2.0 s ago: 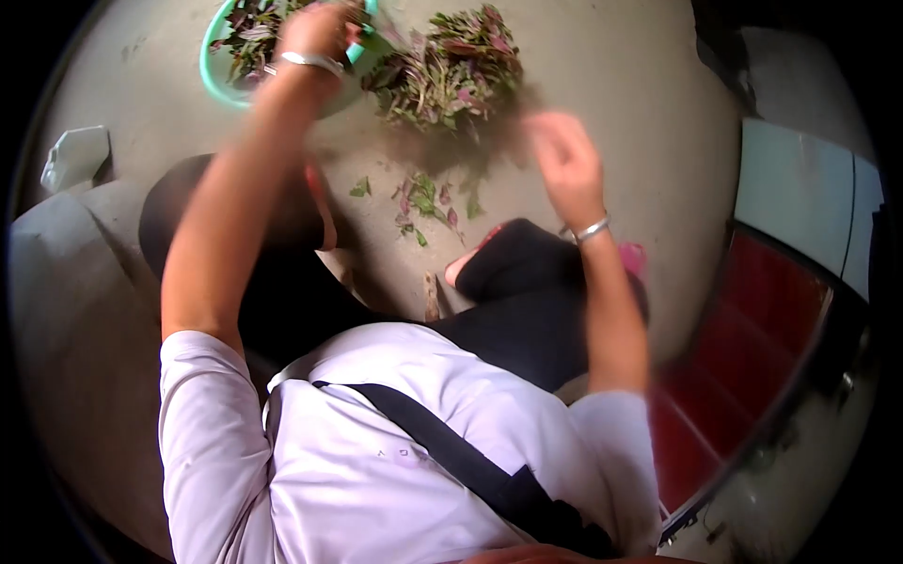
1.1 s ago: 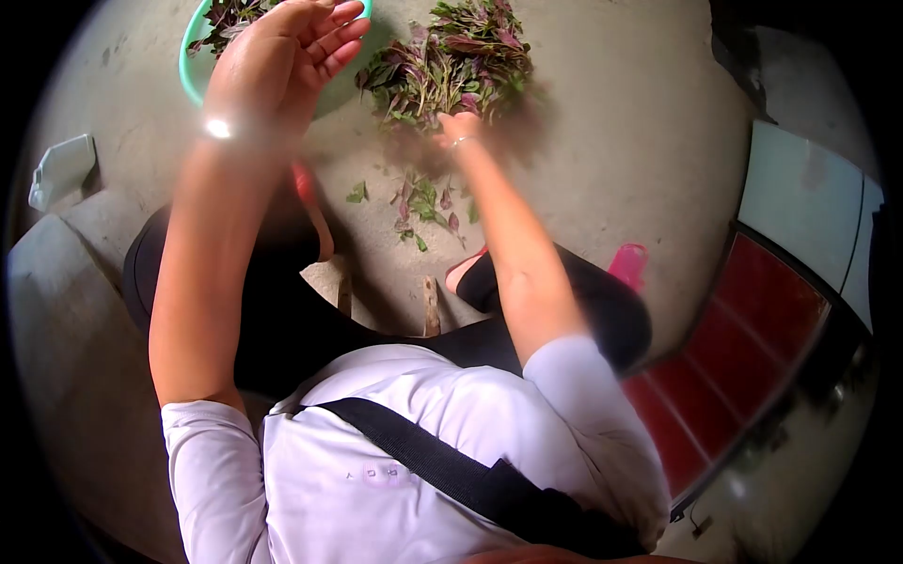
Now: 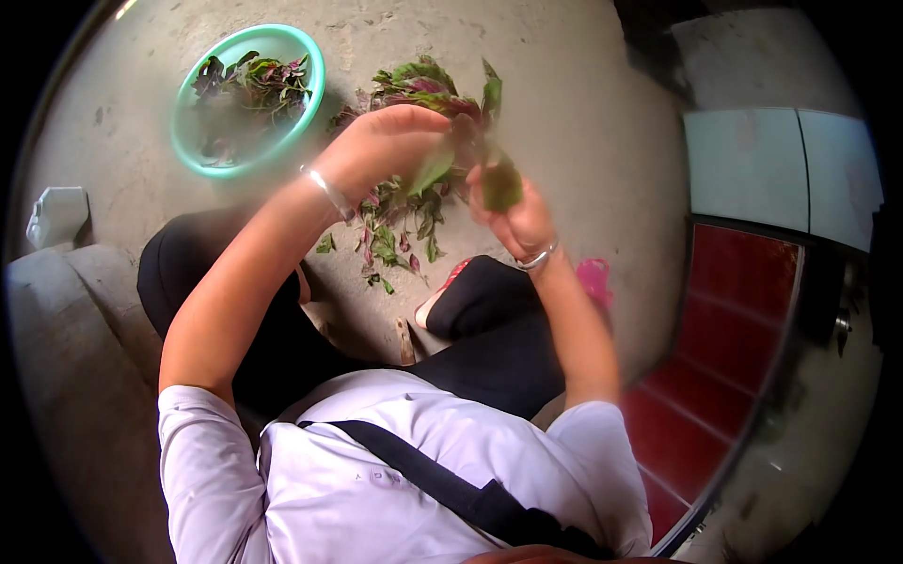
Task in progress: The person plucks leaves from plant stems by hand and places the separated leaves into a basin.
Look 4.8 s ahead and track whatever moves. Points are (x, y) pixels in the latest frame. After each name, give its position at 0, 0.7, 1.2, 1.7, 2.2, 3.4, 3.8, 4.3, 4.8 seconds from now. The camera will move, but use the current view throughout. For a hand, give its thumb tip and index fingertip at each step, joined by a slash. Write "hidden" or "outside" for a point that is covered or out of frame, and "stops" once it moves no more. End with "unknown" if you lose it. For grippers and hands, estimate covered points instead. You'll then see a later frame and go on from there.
green and purple leafy sprig: (468, 134) (429, 192) (402, 207) (420, 225) hidden hidden hidden hidden hidden
green and purple leafy sprig: hidden hidden hidden hidden hidden (390, 117) (403, 95) (444, 80) (494, 124)
left hand: (435, 137)/(448, 129) (440, 168)/(445, 168) (432, 183)/(429, 189) (440, 186)/(435, 182) (316, 77)/(305, 56) (391, 130)/(392, 147) (434, 152)/(438, 163) (437, 143)/(450, 149) (448, 174)/(466, 181)
right hand: (492, 180)/(477, 175) (482, 172)/(468, 169) (461, 178)/(457, 176) (454, 185)/(452, 179) (408, 179)/(406, 176) (441, 157)/(438, 160) (440, 201)/(440, 176) (452, 225)/(452, 221) (482, 160)/(469, 153)

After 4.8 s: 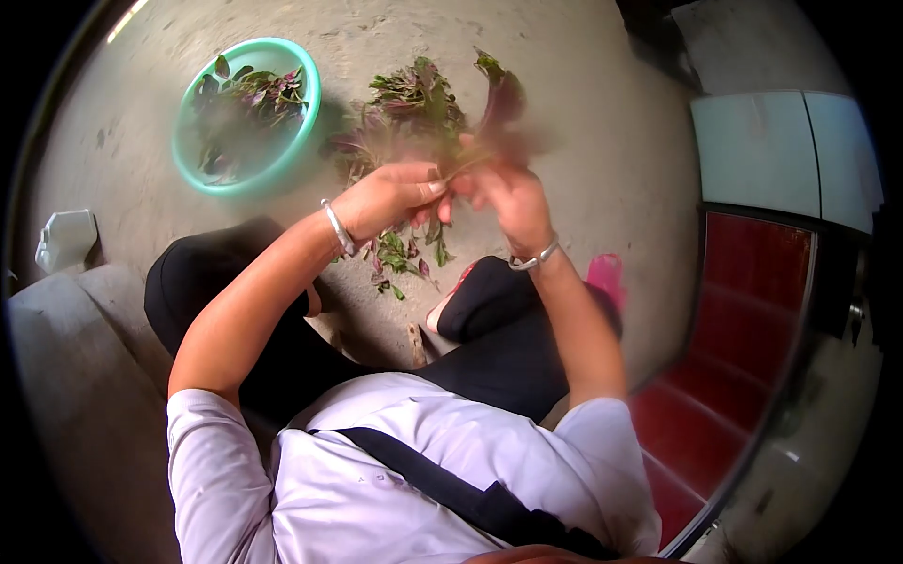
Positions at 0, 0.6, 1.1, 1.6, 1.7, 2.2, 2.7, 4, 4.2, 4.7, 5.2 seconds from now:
green and purple leafy sprig: (487, 130) (479, 124) (466, 125) (546, 128) (516, 124) (453, 131) (431, 118) (455, 155) (458, 157) (428, 127) (444, 147)
left hand: (443, 186)/(462, 191) (446, 188)/(454, 182) (435, 179)/(439, 172) (422, 172)/(424, 176) (425, 167)/(429, 165) (448, 188)/(448, 183) (435, 169)/(436, 159) (438, 200)/(450, 190) (444, 201)/(452, 192) (436, 167)/(439, 163) (459, 197)/(461, 185)
right hand: (477, 169)/(463, 161) (472, 173)/(482, 165) (475, 170)/(475, 160) (518, 153)/(512, 160) (504, 162)/(501, 163) (473, 174)/(479, 167) (488, 190)/(475, 177) (494, 165)/(486, 158) (494, 161)/(487, 153) (493, 201)/(500, 191) (480, 163)/(484, 169)

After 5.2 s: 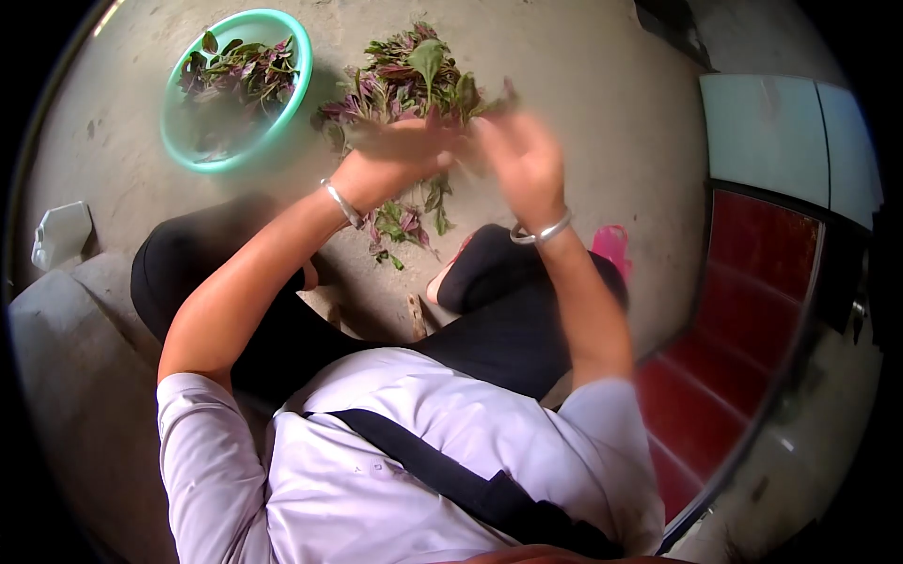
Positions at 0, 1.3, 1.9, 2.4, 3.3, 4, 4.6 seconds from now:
green and purple leafy sprig: hidden hidden hidden hidden hidden (379, 111) (425, 86)
left hand: (457, 161)/(459, 149) (436, 130)/(451, 136) (428, 130)/(448, 139) (433, 133)/(448, 143) (267, 53)/(265, 56) (272, 54)/(291, 50) (300, 63)/(313, 59)
right hand: (480, 123)/(484, 130) (495, 132)/(481, 127) (497, 134)/(477, 133) (502, 131)/(477, 128) (451, 138)/(442, 133) (376, 140)/(382, 144) (443, 142)/(437, 152)

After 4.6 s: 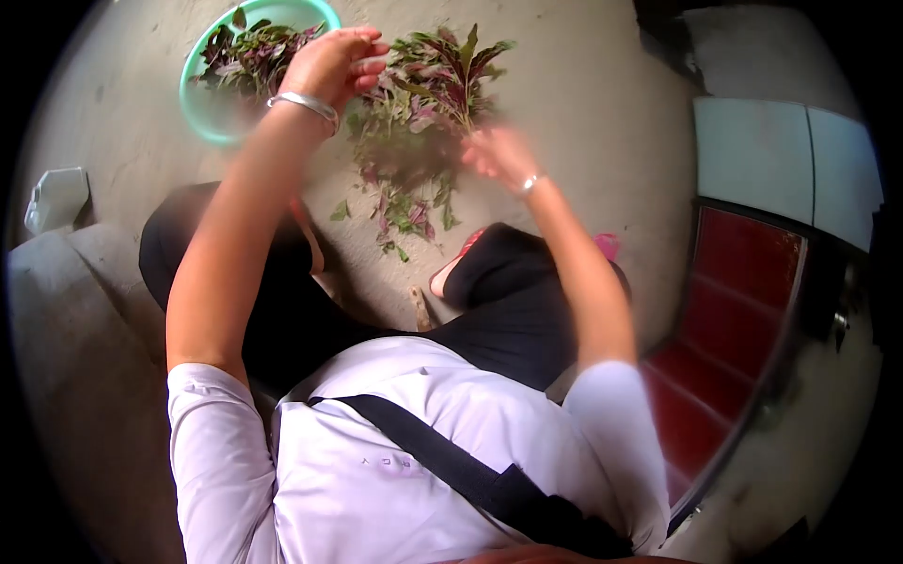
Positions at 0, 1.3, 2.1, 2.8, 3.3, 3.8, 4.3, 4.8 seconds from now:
green and purple leafy sprig: (463, 82) (480, 130) (508, 92) (469, 97) (499, 162) (498, 179) (478, 157) (503, 109)
left hand: (366, 36)/(377, 36) (489, 110)/(487, 101) (495, 127)/(511, 117) (462, 93)/(459, 86) (493, 153)/(494, 158) (504, 174)/(506, 186) (490, 140)/(492, 155) (469, 114)/(473, 115)
right hand: (474, 135)/(466, 144) (542, 145)/(542, 134) (545, 139)/(554, 119) (554, 151)/(549, 142) (555, 129)/(545, 124) (547, 134)/(536, 139) (555, 131)/(548, 136) (588, 130)/(581, 130)

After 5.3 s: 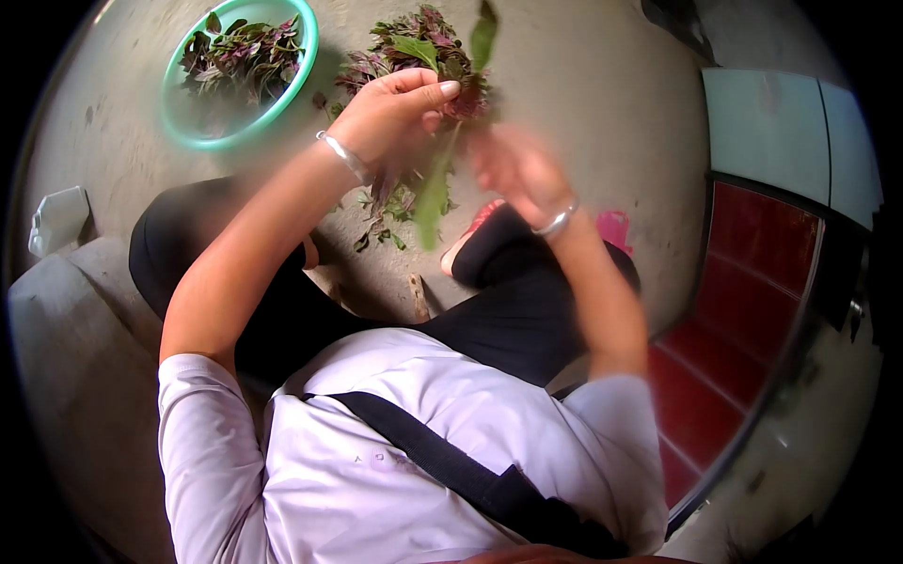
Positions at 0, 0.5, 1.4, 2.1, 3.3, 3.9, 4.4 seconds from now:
green and purple leafy sprig: (451, 106) (462, 96) (192, 77) hidden hidden hidden hidden
green and purple leafy sprig: hidden hidden hidden (378, 91) (466, 85) (450, 111) (440, 114)
left hand: (451, 85)/(451, 100) (432, 65)/(440, 90) (291, 32)/(285, 10) (306, 14)/(293, 6) (421, 89)/(434, 79) (454, 81)/(460, 79) (450, 82)/(453, 92)
right hand: (499, 125)/(484, 139) (494, 131)/(481, 135) (459, 142)/(450, 146) (375, 112)/(373, 117) (503, 120)/(499, 111) (512, 115)/(509, 105) (513, 115)/(510, 104)

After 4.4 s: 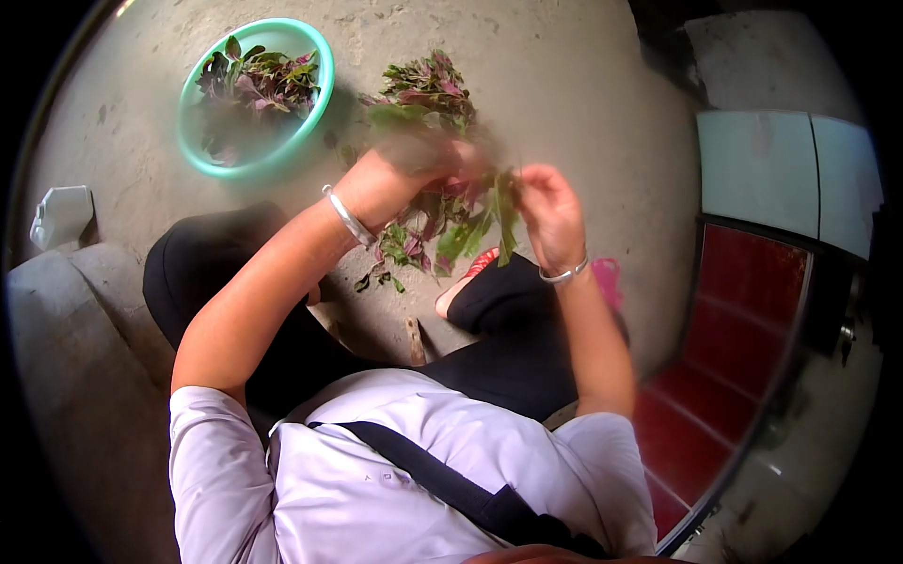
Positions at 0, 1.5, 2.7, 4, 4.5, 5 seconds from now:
green and purple leafy sprig: (459, 183) (465, 208) (424, 227) (453, 139) (462, 160) (464, 170)
left hand: (473, 160)/(474, 166) (466, 178)/(466, 194) (456, 200)/(452, 197) (467, 165)/(463, 161) (468, 183)/(460, 182) (464, 196)/(458, 180)
right hand: (523, 185)/(521, 174) (528, 188)/(524, 178) (493, 211)/(486, 205) (501, 192)/(494, 188) (504, 181)/(517, 159) (510, 176)/(515, 171)

